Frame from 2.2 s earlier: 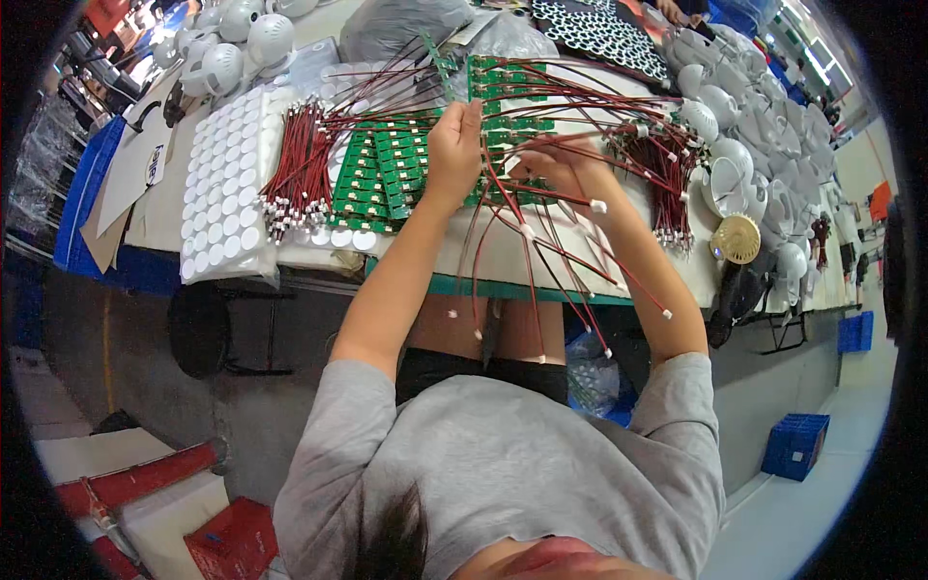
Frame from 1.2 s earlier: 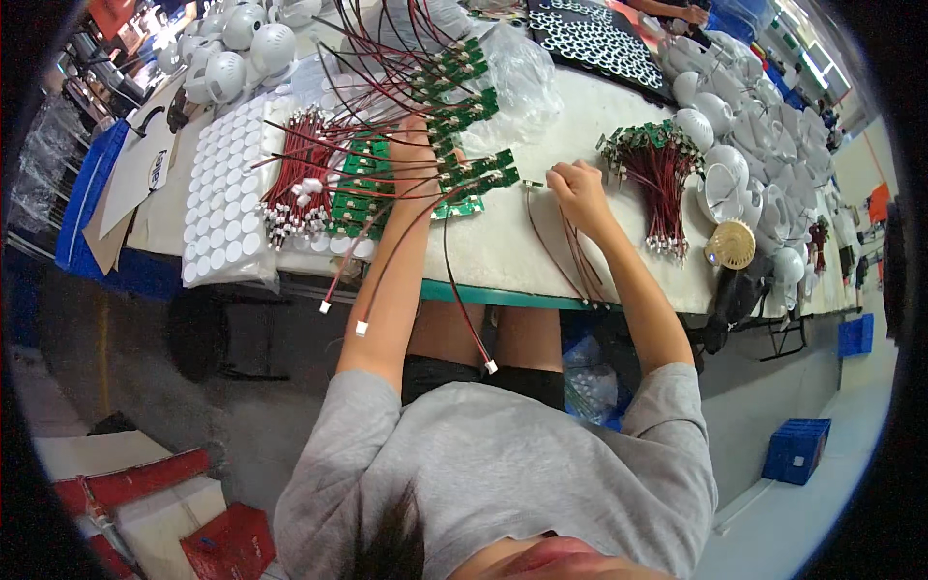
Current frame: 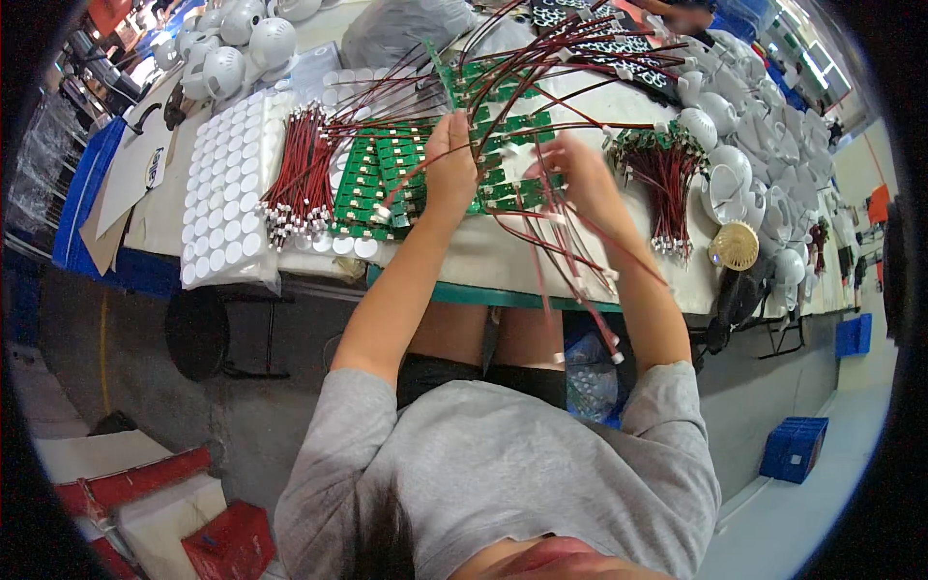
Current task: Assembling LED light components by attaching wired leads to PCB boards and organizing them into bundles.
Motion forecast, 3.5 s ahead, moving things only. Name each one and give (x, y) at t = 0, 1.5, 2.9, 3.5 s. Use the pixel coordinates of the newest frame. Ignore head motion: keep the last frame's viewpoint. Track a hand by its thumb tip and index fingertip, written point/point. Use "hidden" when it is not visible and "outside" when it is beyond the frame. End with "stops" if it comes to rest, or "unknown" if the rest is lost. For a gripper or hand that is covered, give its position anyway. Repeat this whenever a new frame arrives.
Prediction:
green PCB panel with red wired leads and edge rail: (500, 138) (495, 125) (510, 125) (524, 145)
left hand: (464, 113)/(470, 127) (457, 119)/(466, 117) (487, 140)/(489, 137) (493, 127)/(522, 145)
right hand: (566, 133)/(535, 157) (542, 134)/(556, 136) (562, 152)/(570, 157) (574, 131)/(566, 154)

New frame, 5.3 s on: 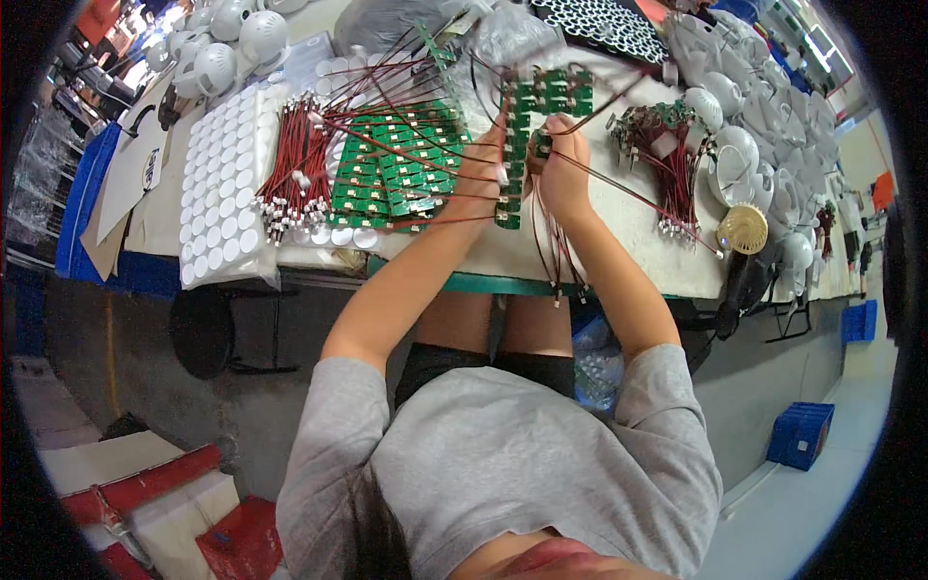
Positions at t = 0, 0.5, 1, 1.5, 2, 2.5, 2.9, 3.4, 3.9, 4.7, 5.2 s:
green PCB panel with red wired leads and edge rail: (522, 130) (494, 121) (515, 124) (518, 149) (499, 154) (509, 159) (512, 174) (510, 193) (509, 175) (512, 185) (513, 188)
left hand: (523, 145)/(530, 142) (482, 133)/(493, 132) (483, 120)/(508, 119) (480, 109)/(521, 130) (478, 122)/(507, 122) (487, 113)/(526, 142) (498, 130)/(525, 137) (513, 153)/(528, 145) (493, 114)/(519, 137) (511, 127)/(533, 141) (527, 122)/(534, 155)
right hand: (553, 119)/(542, 133) (620, 125)/(608, 131) (591, 112)/(581, 103) (570, 84)/(563, 115) (618, 81)/(598, 111) (565, 109)/(567, 107) (541, 87)/(530, 111) (591, 122)/(598, 140) (573, 125)/(563, 122) (535, 122)/(527, 144) (535, 152)/(532, 165)

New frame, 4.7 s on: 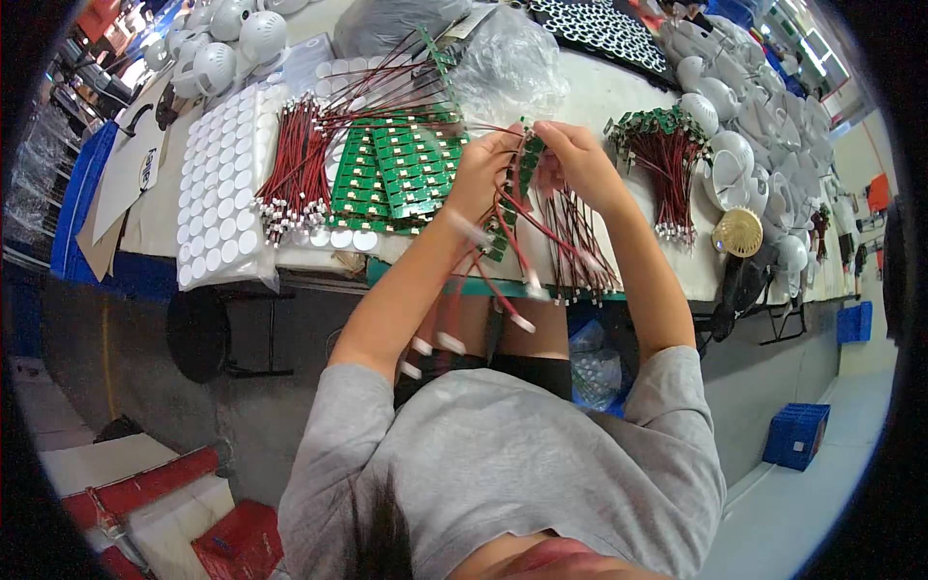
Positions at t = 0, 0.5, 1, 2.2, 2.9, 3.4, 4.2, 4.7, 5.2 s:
green PCB panel with red wired leads and edge rail: (515, 188) (516, 192) (519, 197) (529, 189) (551, 158) (571, 142) (581, 129) (578, 129) (576, 123)
bundle of small green PCBs with red leads: (577, 239) (577, 239) (577, 239) (577, 239) (566, 234) (555, 229) (552, 230) (548, 230) (542, 230)
left hand: (515, 132)/(536, 146) (531, 127)/(536, 159) (524, 141)/(552, 189) (537, 147)/(549, 191) (536, 145)/(549, 201) (550, 150)/(558, 182) (546, 147)/(555, 160) (539, 142)/(558, 167) (539, 151)/(536, 138)
right hand: (538, 127)/(530, 148) (538, 156)/(534, 169) (564, 159)/(557, 168) (545, 191)/(551, 203) (564, 168)/(572, 187) (560, 175)/(566, 196) (555, 180)/(559, 199) (550, 191)/(545, 195) (538, 190)/(542, 200)

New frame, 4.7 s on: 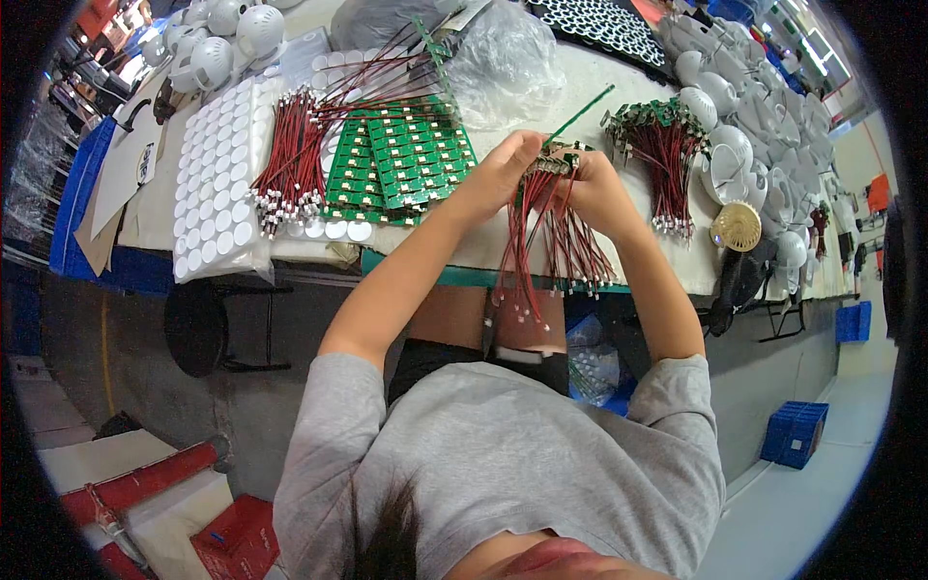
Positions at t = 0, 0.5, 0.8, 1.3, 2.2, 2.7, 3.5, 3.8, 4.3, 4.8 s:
green PCB panel with red wired leads and edge rail: (573, 119) (570, 114) (583, 109) (569, 101) (559, 99) (545, 88) (287, 149) (214, 186) stops
narrow green PCB strip with red wired leads: (435, 52) (435, 52) (435, 52) (435, 52) (435, 52) (435, 52) (435, 52) (435, 52) (512, 7) (544, 107)
bundle of small green PCBs with red leads: (542, 220) (536, 221) (561, 215) (562, 218) (576, 217) (590, 215) (567, 217) stops
left hand: (534, 133)/(554, 158) (534, 142)/(531, 129) (539, 143)/(535, 164) (532, 139)/(529, 167) (516, 148)/(504, 168) (519, 148)/(512, 173) (222, 208)/(209, 225) (279, 212)/(270, 235) (483, 166)/(516, 190) (539, 87)/(553, 103)
right hand: (545, 182)/(540, 186) (533, 181)/(537, 191) (563, 170)/(560, 178) (560, 169)/(551, 176) (542, 177)/(545, 171) (554, 175)/(546, 164) (577, 165)/(571, 119) (551, 111)/(551, 80) (500, 39)/(519, 30) (633, 108)/(610, 92)

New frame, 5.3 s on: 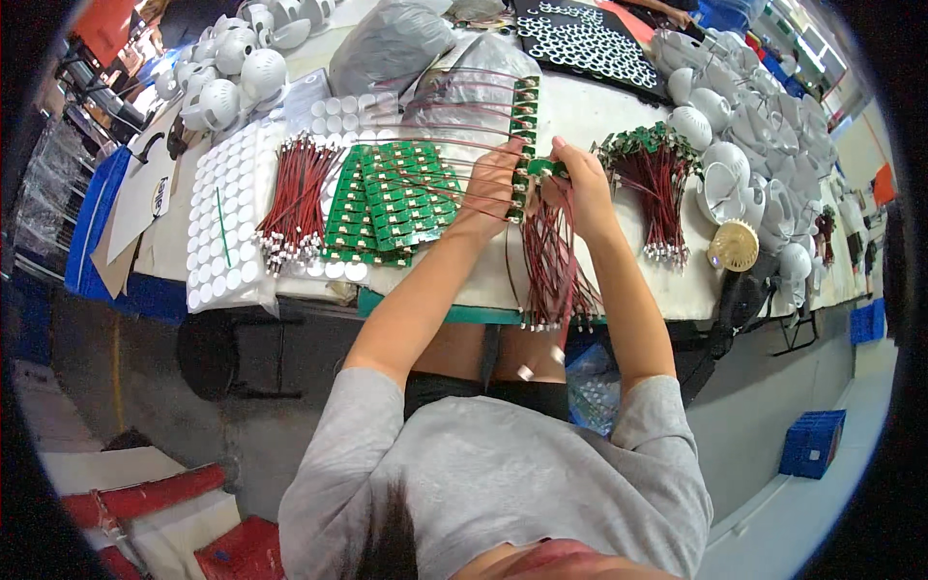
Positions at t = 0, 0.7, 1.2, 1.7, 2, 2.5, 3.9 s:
narrow green PCB strip with red wired leads: (522, 148) (471, 129) (488, 139) (506, 152) (530, 165) (507, 214) (516, 225)
left hand: (521, 144)/(528, 154) (464, 131)/(470, 124) (493, 130)/(502, 136) (507, 135)/(519, 142) (535, 158)/(539, 156) (525, 162)/(551, 188) (538, 157)/(542, 185)
right hand: (560, 140)/(553, 167) (573, 196)/(581, 178) (583, 214)/(584, 204) (558, 178)/(565, 187) (595, 101)/(569, 98) (566, 140)/(560, 158) (548, 174)/(542, 178)

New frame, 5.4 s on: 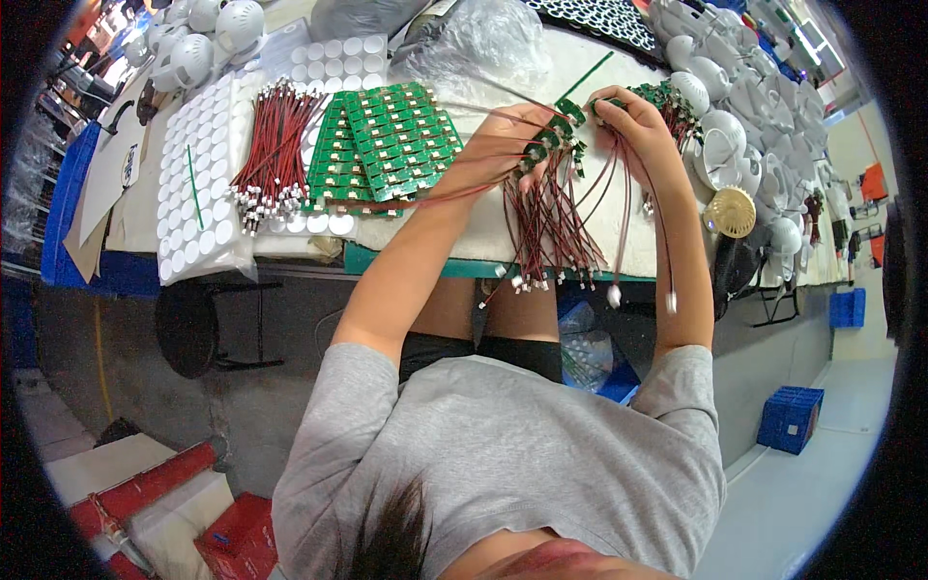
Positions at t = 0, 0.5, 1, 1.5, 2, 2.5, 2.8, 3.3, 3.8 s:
narrow green PCB strip with red wired leads: (551, 133) (558, 125) (552, 113) (548, 102) (532, 113) (555, 101) (545, 92) (603, 120) (588, 112)
left hand: (553, 122)/(564, 128) (550, 115)/(552, 145) (550, 111)/(542, 132) (540, 100)/(535, 109) (525, 95)/(544, 111) (526, 97)/(514, 90) (516, 87)/(516, 92) (556, 113)/(533, 124) (560, 141)/(543, 162)
right hand: (598, 103)/(588, 106) (574, 110)/(566, 116) (560, 118)/(557, 107) (556, 122)/(548, 110) (556, 127)/(547, 122) (534, 143)/(527, 132) (538, 142)/(534, 133) (568, 132)/(563, 122) (575, 146)/(573, 149)

